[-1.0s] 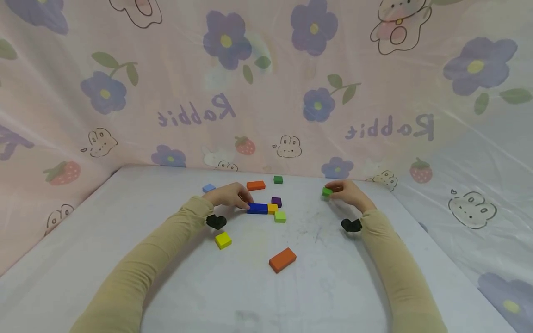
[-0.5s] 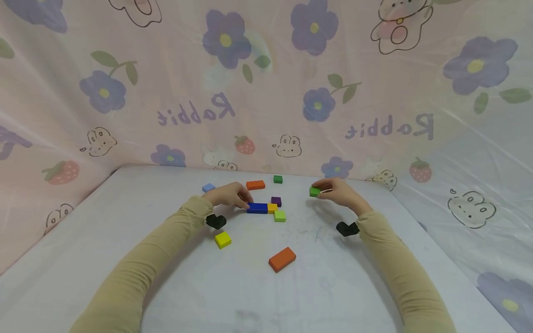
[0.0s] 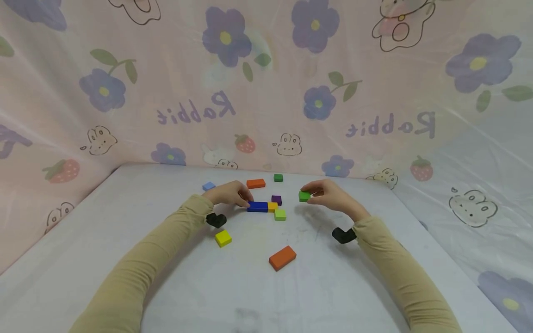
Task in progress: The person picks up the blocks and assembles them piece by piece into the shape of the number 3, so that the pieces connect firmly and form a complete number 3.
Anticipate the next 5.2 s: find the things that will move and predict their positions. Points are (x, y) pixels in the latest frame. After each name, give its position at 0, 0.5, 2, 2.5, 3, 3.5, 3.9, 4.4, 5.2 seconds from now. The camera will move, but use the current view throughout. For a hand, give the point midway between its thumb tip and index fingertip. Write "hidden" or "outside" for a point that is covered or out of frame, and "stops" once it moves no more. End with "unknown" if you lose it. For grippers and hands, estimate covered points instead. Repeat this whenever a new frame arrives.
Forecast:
bright green square block: (305, 197) (297, 208) (286, 226) (285, 227) (283, 227) stops
right hand: (306, 197) (298, 207) (287, 227) stops

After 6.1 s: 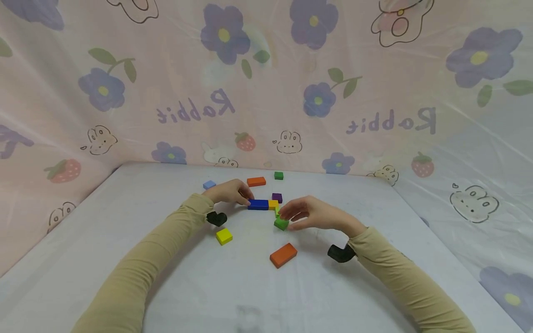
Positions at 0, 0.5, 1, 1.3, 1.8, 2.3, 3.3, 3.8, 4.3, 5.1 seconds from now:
orange rectangular block: (283, 255) (283, 255) (283, 255) (283, 255) (283, 256) (283, 256) (269, 236) stops
right hand: (286, 223) (285, 238) (281, 247) (282, 251) (282, 256) (283, 258) (269, 239) (267, 236) (268, 235) (273, 234)

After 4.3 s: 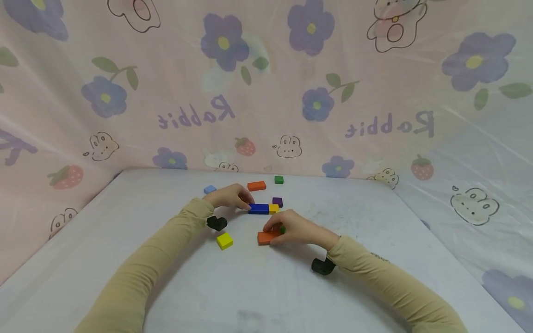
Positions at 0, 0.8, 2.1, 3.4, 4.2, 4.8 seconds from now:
left hand: (254, 208) (254, 208) (254, 208) (254, 207) (240, 207) (226, 218)

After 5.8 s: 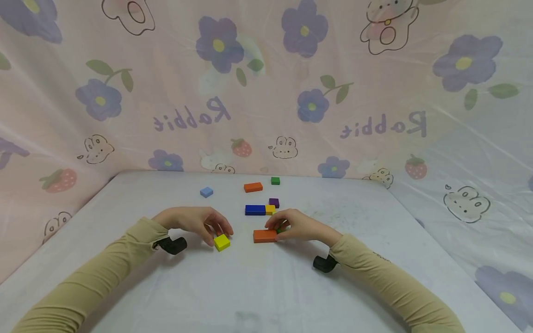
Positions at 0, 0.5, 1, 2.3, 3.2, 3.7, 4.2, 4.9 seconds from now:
yellow square block: (222, 242) (222, 242) (226, 240) (245, 234) stops
left hand: (224, 242) (223, 243) (227, 241) (247, 235) (248, 237) (249, 236) (249, 231) (248, 231)

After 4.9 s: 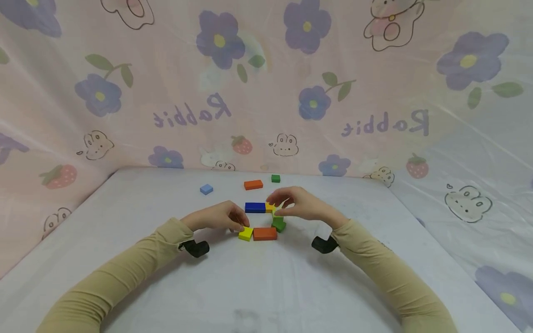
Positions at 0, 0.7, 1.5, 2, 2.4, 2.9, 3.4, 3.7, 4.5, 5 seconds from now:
right hand: (273, 210) (287, 162) (284, 175) (283, 178) (282, 177) (280, 179) (279, 180) stops

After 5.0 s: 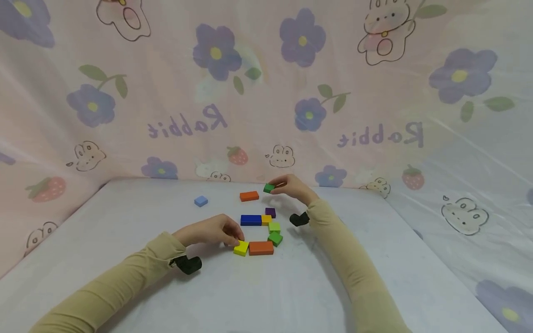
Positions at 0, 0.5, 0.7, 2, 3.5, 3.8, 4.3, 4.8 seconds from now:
dark green square block: (269, 188) (266, 197) (266, 197) (264, 202) stops
right hand: (271, 189) (269, 197) (269, 198) (267, 202) stops

